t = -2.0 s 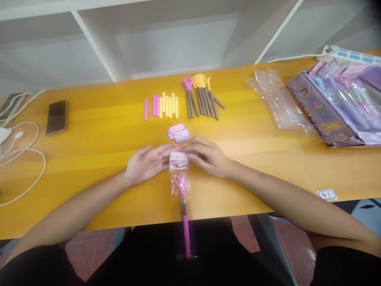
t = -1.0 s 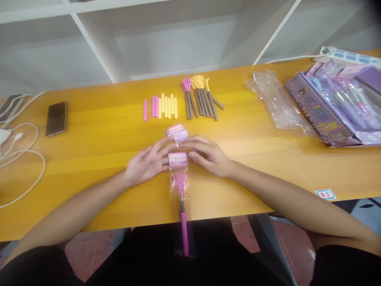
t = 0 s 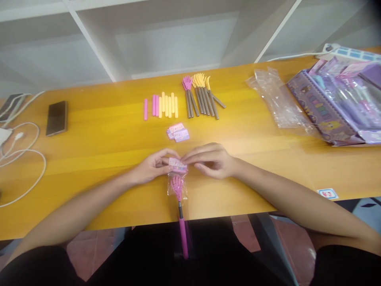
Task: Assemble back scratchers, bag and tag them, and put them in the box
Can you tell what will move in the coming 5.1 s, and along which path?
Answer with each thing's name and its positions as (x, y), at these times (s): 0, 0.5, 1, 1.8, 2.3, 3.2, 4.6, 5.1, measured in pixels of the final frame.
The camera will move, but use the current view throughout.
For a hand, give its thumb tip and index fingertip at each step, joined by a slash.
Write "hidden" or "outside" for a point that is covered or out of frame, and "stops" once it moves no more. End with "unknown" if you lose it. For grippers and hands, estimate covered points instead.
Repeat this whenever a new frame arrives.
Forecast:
pink back scratcher in clear bag with tag: (180, 207) (184, 207) (183, 207) (184, 207) (184, 208) (185, 208) (348, 94) (349, 92)
left hand: (176, 168)/(179, 160) (176, 165)/(173, 165) (179, 167)/(175, 155) (179, 171)/(179, 163) (178, 172)/(180, 166) (173, 173)/(180, 168) (173, 174)/(180, 177) (174, 175)/(179, 179)
right hand: (196, 166)/(183, 167) (196, 164)/(198, 170) (177, 167)/(186, 169) (181, 171)/(189, 172) (186, 172)/(190, 172) (192, 160)/(198, 168) (332, 104)/(348, 99) (357, 96)/(358, 102)

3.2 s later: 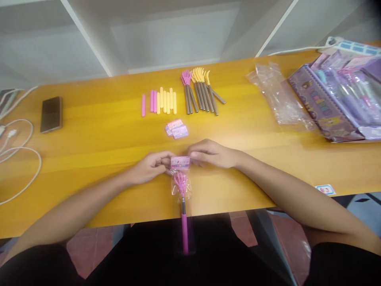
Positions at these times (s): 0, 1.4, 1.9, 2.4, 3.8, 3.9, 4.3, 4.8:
pink back scratcher in clear bag with tag: (183, 205) (351, 89) (352, 87) hidden hidden hidden hidden hidden
left hand: (172, 170)/(179, 165) (171, 172)/(178, 174) (173, 172)/(178, 176) (175, 173)/(178, 178) (159, 151)/(164, 156) (143, 133)/(148, 133) (141, 110)/(133, 102) (134, 108)/(134, 102)
right hand: (190, 157)/(197, 165) (334, 100)/(350, 94) (360, 91)/(360, 97) (354, 38)/(349, 48) (188, 99)/(193, 100) (183, 102)/(190, 101) (184, 102)/(192, 107) (189, 104)/(193, 107)

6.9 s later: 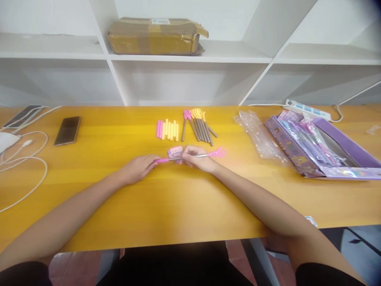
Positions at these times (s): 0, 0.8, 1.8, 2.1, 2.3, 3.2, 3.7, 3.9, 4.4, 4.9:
pink handle sleeve: (159, 161) (152, 150) (134, 136) (136, 136) (138, 137) (145, 144) (149, 148) (148, 148) (149, 142) (157, 130)
telescopic metal rod with pink claw: (199, 156) (186, 140) (172, 137) (173, 138) (174, 137) (176, 146) (178, 148) (177, 150) (176, 144) (181, 134)
left hand: (157, 163)/(161, 162) (151, 152)/(153, 150) (119, 128)/(131, 135) (118, 128)/(135, 141) (120, 129)/(136, 143) (128, 133)/(141, 154) (134, 140)/(157, 154) (136, 141)/(158, 154) (145, 144)/(144, 141) (157, 133)/(153, 131)
right hand: (181, 155)/(185, 159) (211, 127)/(207, 135) (195, 135)/(196, 134) (196, 136)/(197, 135) (197, 137)/(198, 135) (192, 147)/(193, 142) (190, 150)/(191, 144) (189, 152)/(190, 146) (188, 144)/(188, 141) (193, 131)/(195, 130)

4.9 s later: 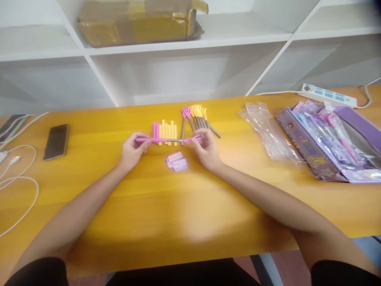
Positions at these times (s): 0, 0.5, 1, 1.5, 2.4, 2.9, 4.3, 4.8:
pink handle sleeve: (150, 140) (154, 148) (148, 149) (145, 144) (93, 125) (99, 124) (131, 123) (140, 135)
telescopic metal rod with pink claw: (179, 141) (183, 147) (176, 149) (176, 143) (180, 115) (181, 115) (189, 116) (183, 127)
left hand: (151, 141)/(148, 139) (154, 149)/(150, 146) (160, 150)/(156, 152) (155, 145)/(153, 147) (109, 124)/(100, 129) (112, 123)/(105, 126) (130, 124)/(124, 124) (143, 135)/(142, 134)
right hand: (192, 139)/(195, 135) (195, 150)/(194, 142) (185, 151)/(179, 147) (190, 143)/(184, 143) (244, 108)/(243, 107) (241, 111)/(238, 108) (226, 111)/(224, 114) (204, 123)/(201, 125)

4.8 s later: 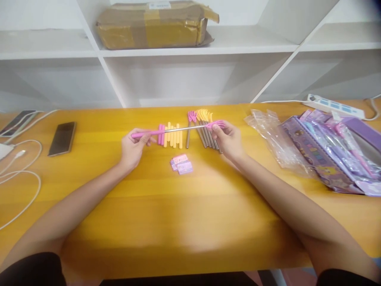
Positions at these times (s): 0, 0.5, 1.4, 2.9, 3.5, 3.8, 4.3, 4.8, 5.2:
pink handle sleeve: (148, 133) (154, 138) (150, 147) (101, 123) (105, 120) (105, 121) (103, 121) (128, 136) (157, 152)
telescopic metal rod with pink claw: (190, 128) (190, 135) (182, 147) (190, 120) (191, 120) (192, 119) (191, 119) (200, 135) (197, 149)
left hand: (151, 133)/(149, 133) (157, 139)/(156, 139) (163, 147)/(157, 149) (107, 113)/(101, 127) (107, 111)/(106, 126) (107, 111)/(107, 127) (107, 115)/(106, 127) unknown
right hand: (212, 124)/(209, 127) (204, 133)/(200, 136) (190, 148)/(190, 150) (256, 106)/(259, 121) (257, 111)/(256, 125) (257, 111)/(256, 126) (256, 108)/(256, 125) (231, 119)/(224, 138) (217, 140)/(211, 157)

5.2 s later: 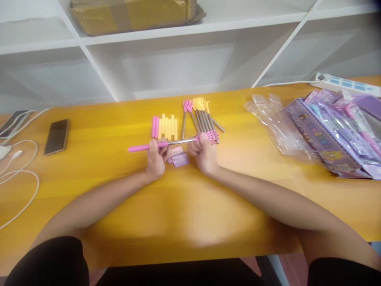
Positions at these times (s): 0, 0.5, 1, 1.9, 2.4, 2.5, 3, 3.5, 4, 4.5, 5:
pink handle sleeve: (148, 146) (149, 145) (150, 145) (152, 141) (126, 116) (110, 110) (101, 112) (98, 112) (96, 114) (149, 150) (151, 157)
telescopic metal rod with pink claw: (188, 141) (188, 143) (187, 142) (187, 139) (188, 114) (187, 106) (189, 105) (185, 105) (186, 107) (189, 144) (185, 148)
left hand: (148, 137)/(158, 155) (149, 136)/(159, 154) (153, 134)/(161, 153) (165, 130)/(157, 146) (135, 106)/(129, 121) (118, 101)/(114, 114) (109, 103)/(104, 116) (106, 103)/(104, 115) (106, 101)/(107, 114) (172, 133)/(166, 150) (173, 143)/(169, 158)
right hand: (208, 129)/(204, 148) (205, 135)/(200, 151) (197, 134)/(195, 151) (194, 128)/(197, 144) (222, 99)/(224, 118) (239, 92)/(240, 109) (252, 97)/(255, 103) (257, 84)/(256, 104) (258, 94)/(256, 103) (204, 127)/(198, 147) (198, 134)/(192, 153)

